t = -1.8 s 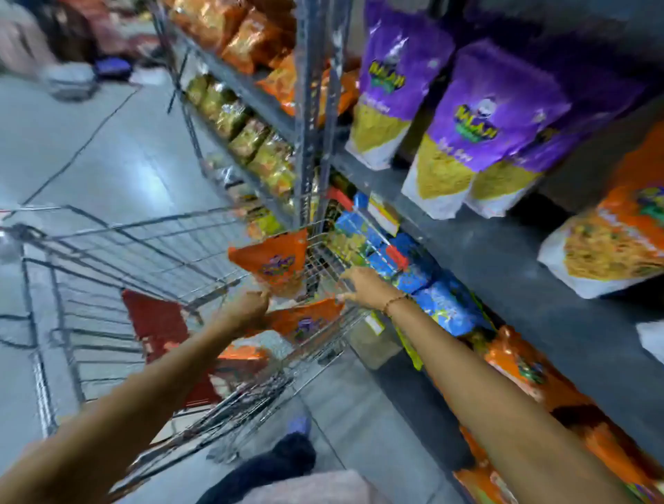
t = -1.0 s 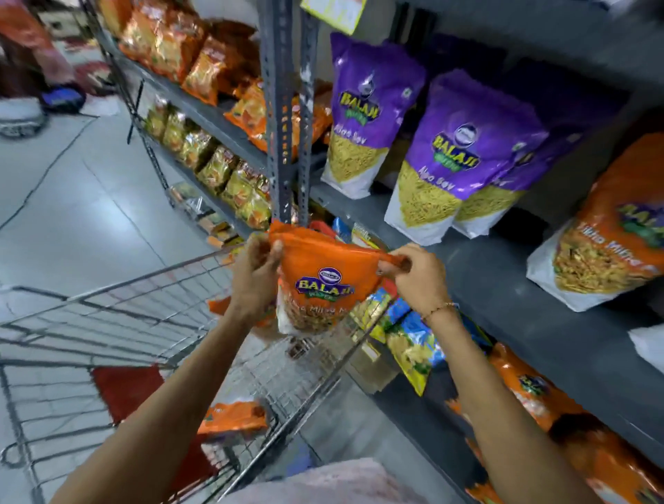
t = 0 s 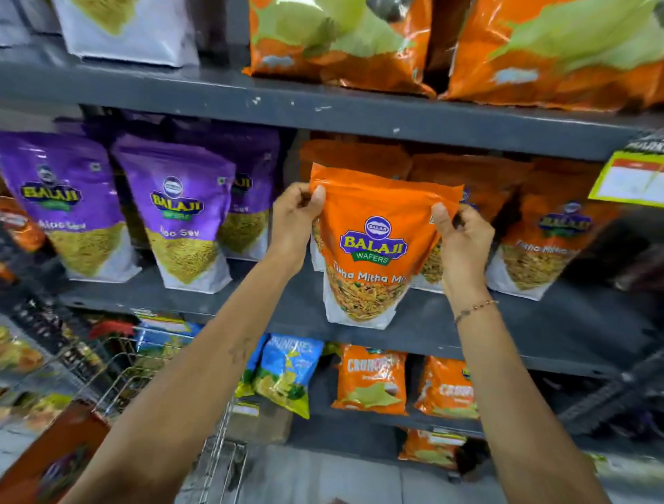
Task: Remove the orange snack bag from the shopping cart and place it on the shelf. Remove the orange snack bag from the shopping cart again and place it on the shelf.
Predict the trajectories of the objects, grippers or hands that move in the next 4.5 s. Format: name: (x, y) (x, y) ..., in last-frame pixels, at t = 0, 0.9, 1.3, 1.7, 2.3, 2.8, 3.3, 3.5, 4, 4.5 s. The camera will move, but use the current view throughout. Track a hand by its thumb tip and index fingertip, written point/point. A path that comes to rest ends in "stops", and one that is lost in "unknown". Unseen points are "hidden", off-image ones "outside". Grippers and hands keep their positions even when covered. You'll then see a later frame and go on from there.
orange Balaji snack bag: (54, 462) (54, 462) (81, 463) (97, 465) (148, 349) (373, 300) (507, 268) (513, 258) (512, 256) (516, 233)
left hand: (319, 187)/(325, 194) (135, 326)/(139, 326) outside outside (7, 308)/(12, 306) (325, 218)/(324, 225) (488, 193)/(475, 200) (496, 193)/(487, 202) (472, 234)/(459, 207) (209, 346)/(220, 352)
right hand: (437, 200)/(434, 206) (218, 329)/(220, 328) (90, 425)/(66, 396) (89, 411)/(88, 422) (164, 312)/(179, 322) (452, 269)/(445, 277) (600, 218)/(589, 223) (597, 213)/(587, 215) (575, 241)/(593, 238) (278, 355)/(281, 353)

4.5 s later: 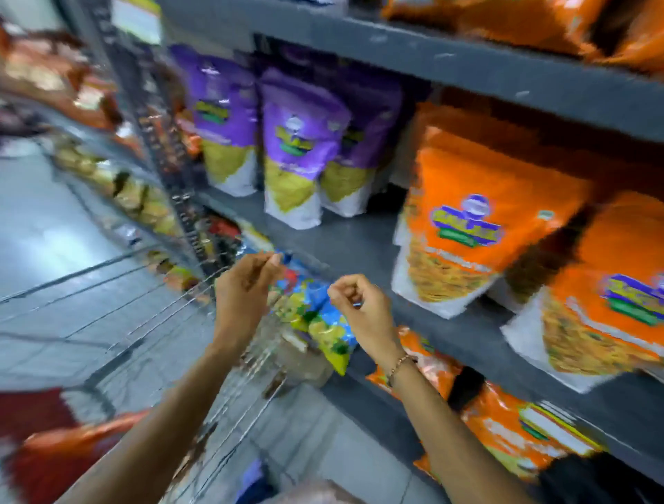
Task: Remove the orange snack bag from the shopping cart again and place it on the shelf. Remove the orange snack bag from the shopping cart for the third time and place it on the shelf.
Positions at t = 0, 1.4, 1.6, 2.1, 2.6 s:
orange Balaji snack bag: (78, 439) (139, 279) (173, 227) (367, 265) outside
left hand: (277, 259)/(283, 267) (106, 253)/(119, 267) (158, 198)/(154, 202) (371, 192)/(352, 199) outside
right hand: (328, 293)/(331, 292) (215, 258)/(213, 264) (258, 215)/(251, 219) (497, 269)/(491, 266) outside

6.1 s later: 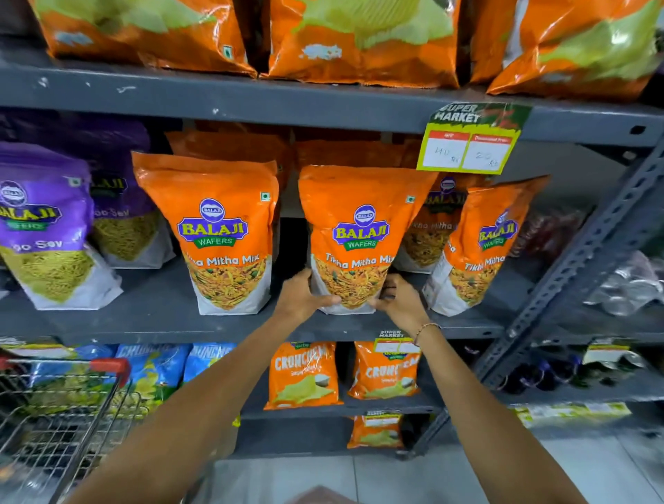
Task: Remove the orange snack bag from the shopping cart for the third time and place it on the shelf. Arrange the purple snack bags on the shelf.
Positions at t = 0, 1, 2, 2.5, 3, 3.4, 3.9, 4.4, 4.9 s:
orange Balaji snack bag: (486, 244) (496, 241) (478, 243) (471, 239) (471, 239) hidden hidden hidden hidden
purple Aloo Sev bag: (41, 229) (41, 229) (41, 229) (41, 229) (41, 229) (73, 221) (107, 220) stops
purple Aloo Sev bag: hidden hidden hidden outside outside outside outside outside (2, 222)
left hand: (342, 297)/(315, 277) (478, 316)/(452, 275) (443, 298)/(413, 262) (290, 292)/(292, 308) (46, 297)/(19, 284) (88, 297)/(78, 284) (103, 296)/(89, 275) outside outside
right hand: (367, 301)/(376, 284) (480, 299)/(492, 272) (453, 306)/(470, 281) (312, 314)/(318, 316) (105, 290)/(131, 265) (93, 291)/(122, 268) (135, 293)/(146, 268) outside/(5, 324) outside/(24, 266)

